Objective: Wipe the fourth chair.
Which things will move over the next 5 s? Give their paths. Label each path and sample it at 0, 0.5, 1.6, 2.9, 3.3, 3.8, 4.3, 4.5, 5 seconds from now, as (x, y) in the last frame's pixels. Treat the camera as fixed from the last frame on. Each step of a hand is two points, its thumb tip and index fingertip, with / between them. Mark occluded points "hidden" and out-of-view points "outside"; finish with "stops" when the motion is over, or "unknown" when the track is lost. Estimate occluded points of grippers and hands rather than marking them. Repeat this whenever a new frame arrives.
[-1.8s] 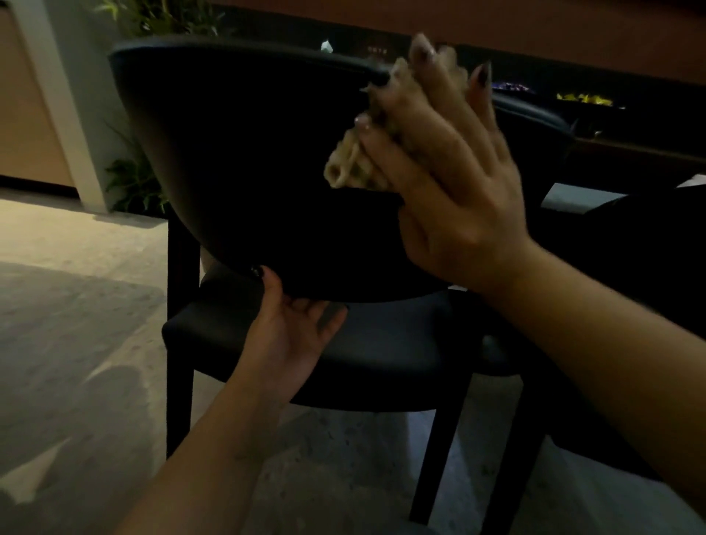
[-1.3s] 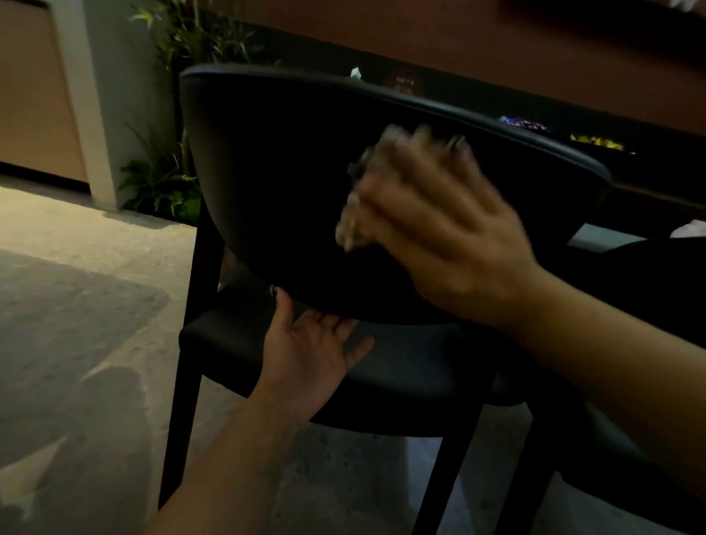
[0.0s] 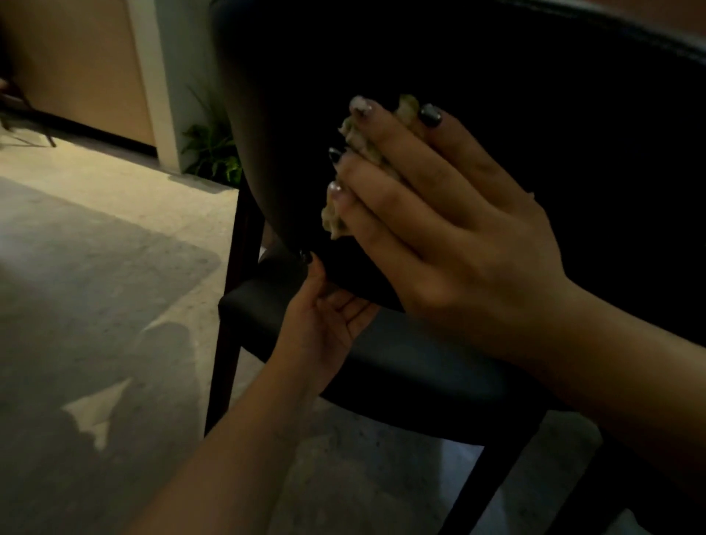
checkered cleaning cloth: (373, 165) (372, 165) (278, 189) (208, 23) (193, 38) (221, 72) (235, 124) (257, 191) (230, 290)
left hand: (322, 260)/(358, 256) (327, 263)/(366, 263) (277, 203)/(320, 197) (256, 224)/(317, 227) (261, 226)/(306, 224) (260, 226)/(310, 227) (233, 256)/(288, 263) (209, 285)/(254, 290) (214, 324)/(243, 331)
right hand: (369, 205)/(354, 157) (364, 205)/(348, 165) (284, 201)/(270, 167) (204, 33)/(217, 1) (183, 65)/(204, 45) (198, 113)/(230, 105) (218, 162)/(236, 152) (234, 217)/(240, 209) (225, 310)/(227, 292)

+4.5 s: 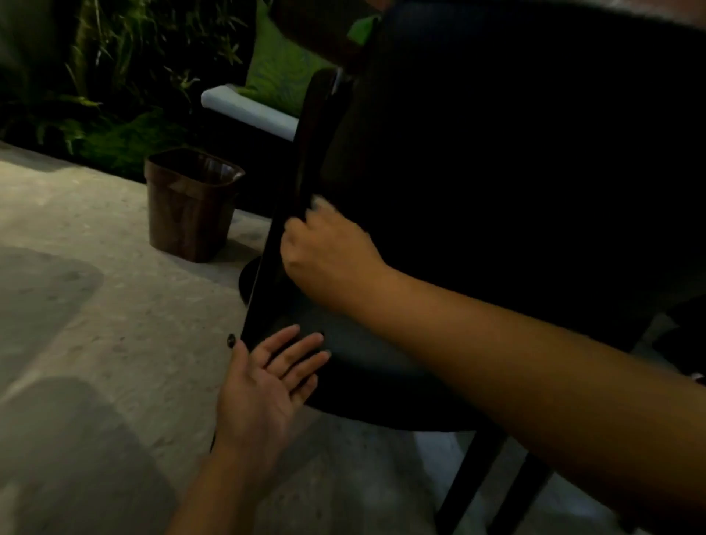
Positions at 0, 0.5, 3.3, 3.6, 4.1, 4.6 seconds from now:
checkered cleaning cloth: (320, 210) (270, 334) hidden (429, 431) (273, 326) (308, 342)
left hand: (241, 332)/(301, 329) (230, 378)/(269, 378) (396, 396)/(384, 398) (352, 388)/(375, 392) (256, 376)/(298, 360) (283, 367)/(263, 359)
right hand: (294, 244)/(284, 230) (272, 361)/(264, 336) unknown

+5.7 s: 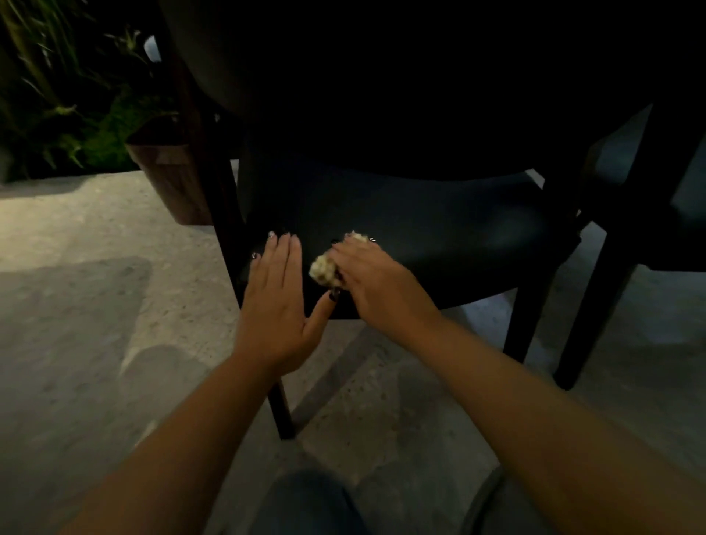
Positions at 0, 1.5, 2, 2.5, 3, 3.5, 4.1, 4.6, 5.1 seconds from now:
checkered cleaning cloth: (334, 263) (504, 189) (418, 199) (263, 232) (382, 232) (453, 231) (589, 249) (501, 305) (548, 267)
left hand: (332, 286)/(292, 234) (380, 305)/(361, 230) (312, 313)/(276, 247) (307, 320)/(271, 267) (316, 319)/(282, 254) (377, 300)/(372, 248) (384, 305)/(372, 247) (390, 301)/(377, 241) (380, 309)/(355, 249)
right hand: (348, 279)/(335, 250) (521, 190)/(514, 209) (431, 211)/(430, 189) (280, 245)/(249, 222) (399, 253)/(387, 225) (476, 256)/(460, 225) (578, 259)/(567, 246) (507, 285)/(491, 272) (543, 271)/(551, 255)

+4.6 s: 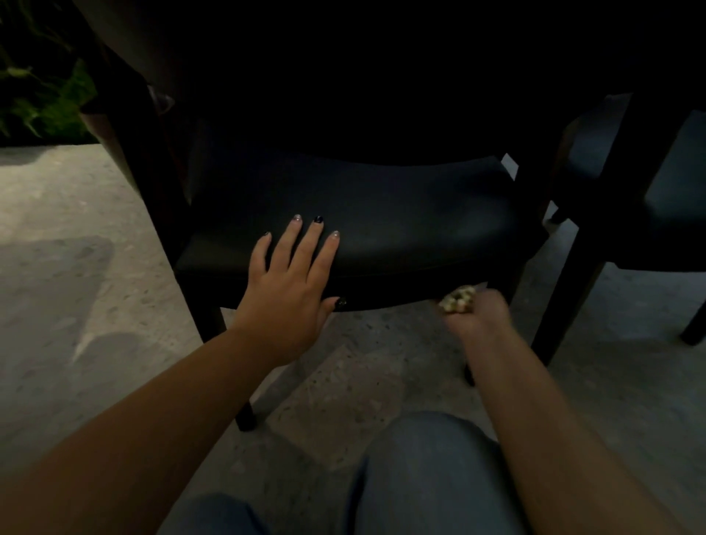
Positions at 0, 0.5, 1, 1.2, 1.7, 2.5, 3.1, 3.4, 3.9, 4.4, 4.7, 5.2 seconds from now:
checkered cleaning cloth: (461, 300) (509, 262) (317, 233) (212, 239) (148, 219) outside (172, 111) (183, 193) (143, 114) (151, 198) outside (150, 247)
left hand: (339, 295)/(327, 229) (328, 302)/(302, 237) (238, 323)/(172, 277) (227, 340)/(147, 313) (218, 303)/(153, 279) (221, 298)/(196, 262) (222, 281)/(182, 258) (215, 292)/(175, 268) (206, 295)/(181, 267) (230, 313)/(171, 265) (227, 310)/(168, 267) (201, 322)/(144, 301)
right hand: (468, 279)/(453, 265) (503, 266)/(514, 249) (336, 262)/(313, 231) (245, 263)/(207, 238) (165, 258)/(136, 252) (48, 21)/(74, 5) (170, 76)/(149, 87) (169, 140)/(151, 157) (130, 121)/(135, 120) (154, 248)/(148, 223) (83, 63)/(90, 14) (163, 275)/(127, 268)

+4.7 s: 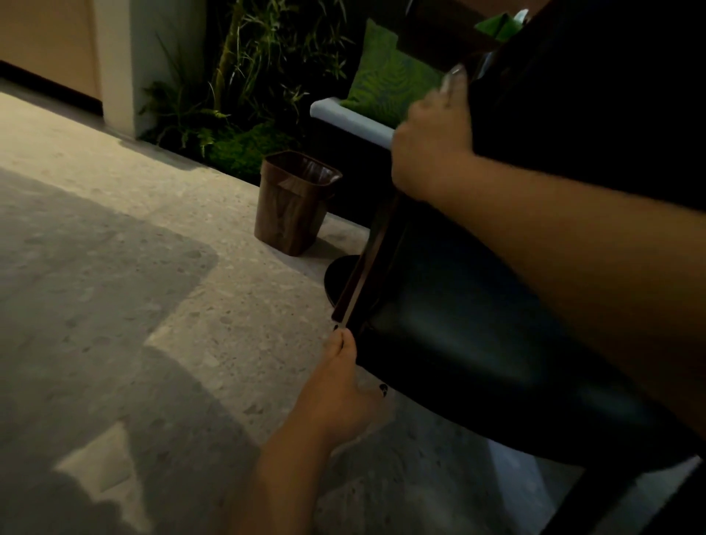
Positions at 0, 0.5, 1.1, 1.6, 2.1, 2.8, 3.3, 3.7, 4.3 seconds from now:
checkered cleaning cloth: (448, 86) (357, 298) (519, 369) (682, 420) (666, 416) outside outside outside hidden
left hand: (384, 381)/(343, 317) (346, 380)/(303, 335) (491, 393)/(498, 350) (564, 406)/(553, 364) (655, 446)/(670, 399) outside outside outside outside/(693, 265)
right hand: (399, 163)/(418, 139) (354, 325)/(329, 305) (532, 403)/(517, 361) (694, 439)/(676, 410) (677, 443)/(666, 411) outside outside outside (643, 350)/(630, 363)

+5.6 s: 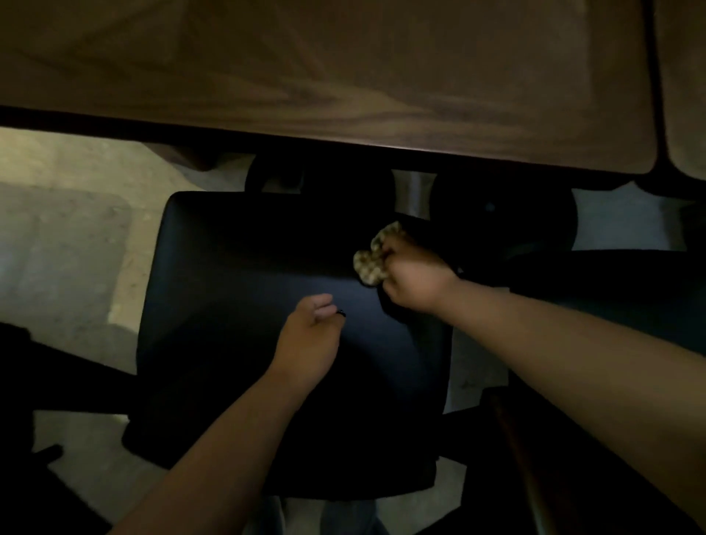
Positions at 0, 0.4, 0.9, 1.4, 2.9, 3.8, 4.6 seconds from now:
checkered cleaning cloth: (377, 257) (365, 242) (14, 423) outside (326, 219) (183, 203) (149, 287)
left hand: (338, 313)/(336, 297) (297, 299)/(292, 275) (11, 269)/(30, 238) outside/(13, 319) (240, 310)/(244, 234) (76, 243)/(77, 231) (59, 276)/(56, 265)
right hand: (381, 274)/(382, 255) (372, 258)/(374, 226) outside (41, 376)/outside (305, 218)/(322, 200) (163, 229)/(165, 225) (143, 286)/(160, 282)

